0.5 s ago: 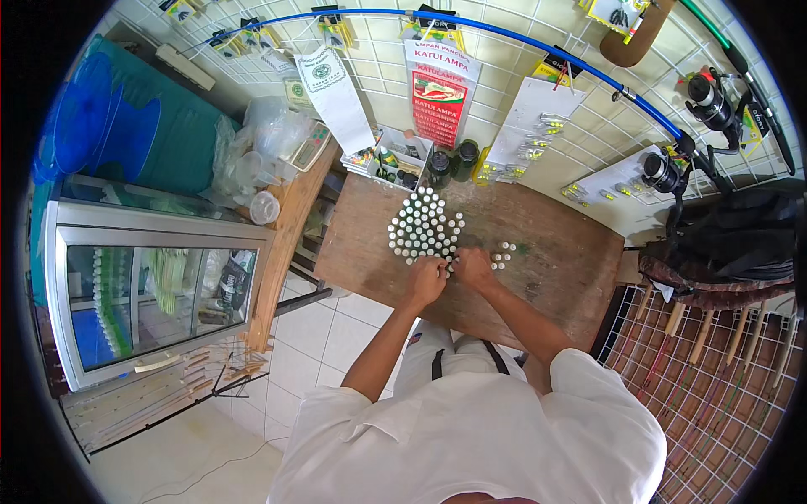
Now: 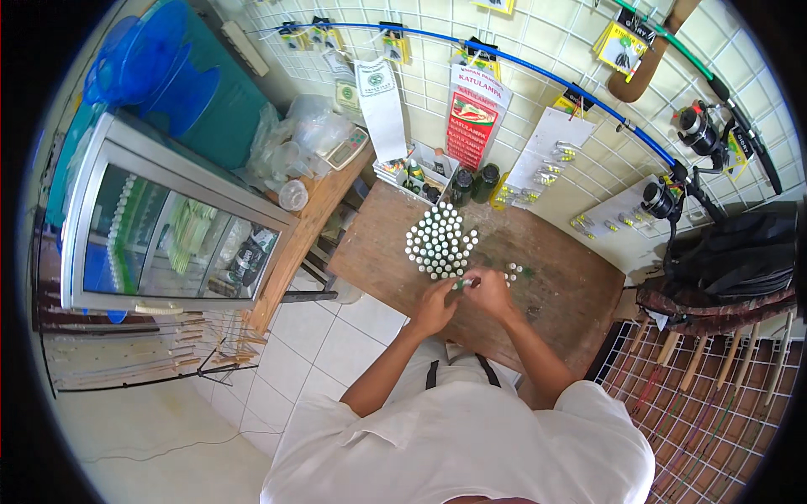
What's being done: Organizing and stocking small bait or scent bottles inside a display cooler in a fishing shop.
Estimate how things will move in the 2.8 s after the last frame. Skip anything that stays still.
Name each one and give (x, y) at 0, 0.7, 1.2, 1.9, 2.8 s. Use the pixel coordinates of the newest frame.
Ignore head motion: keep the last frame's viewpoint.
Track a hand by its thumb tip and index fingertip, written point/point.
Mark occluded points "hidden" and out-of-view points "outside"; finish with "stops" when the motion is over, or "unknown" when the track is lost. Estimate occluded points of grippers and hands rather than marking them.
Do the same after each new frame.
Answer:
small green bottle with white cap: (463, 285) (383, 310) (259, 338) (193, 345) (169, 150)
glass cooler door with silver frame: (177, 242) (177, 242) (177, 242) (175, 236) (269, 158)
left hand: (457, 298)/(457, 279) (390, 321)/(382, 307) (269, 346)/(258, 337) (202, 351)/(192, 342) (175, 158)/(171, 155)
right hand: (468, 285)/(466, 275) (386, 301)/(383, 291) (221, 299)/(210, 284) (195, 309)/(190, 291) (337, 237)/(332, 225)

